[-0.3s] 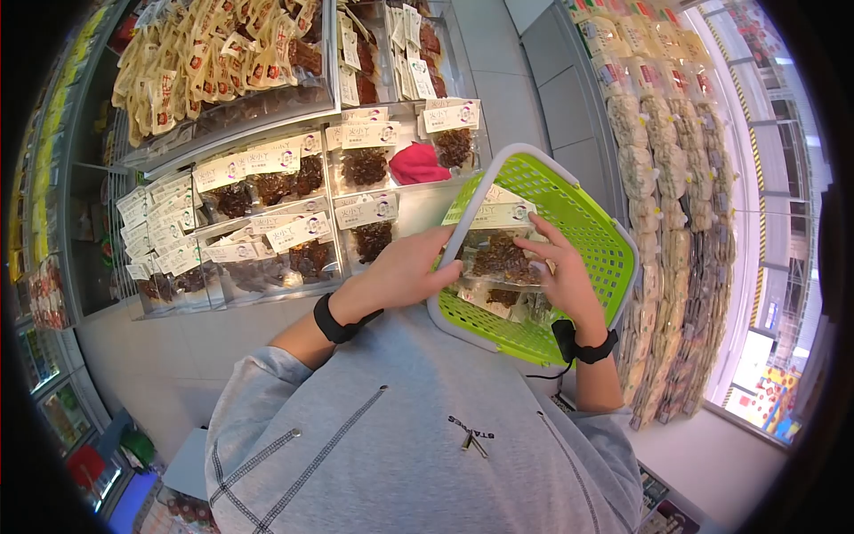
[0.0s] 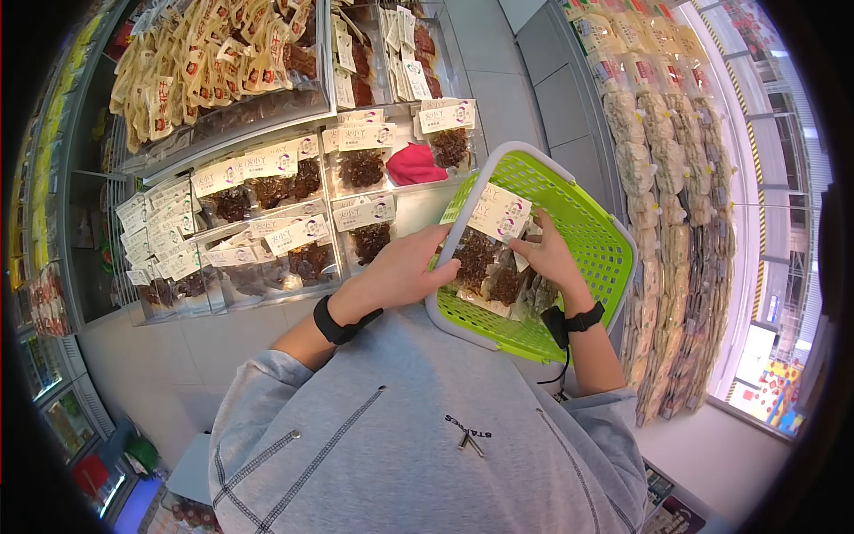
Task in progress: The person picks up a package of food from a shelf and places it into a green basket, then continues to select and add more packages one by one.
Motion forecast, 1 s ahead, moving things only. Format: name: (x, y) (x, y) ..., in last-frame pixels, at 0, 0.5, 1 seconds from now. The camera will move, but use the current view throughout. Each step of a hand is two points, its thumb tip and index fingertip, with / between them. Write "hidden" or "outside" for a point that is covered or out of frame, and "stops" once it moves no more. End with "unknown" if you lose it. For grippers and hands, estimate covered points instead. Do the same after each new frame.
bunch of clear snack packages with white labels: (491, 242) (500, 240) (549, 247)
left hand: (457, 266)/(456, 238) (457, 267)/(455, 234) (464, 292)/(486, 226)
right hand: (512, 245)/(525, 217) (532, 228)/(532, 219) (597, 237)/(588, 215)

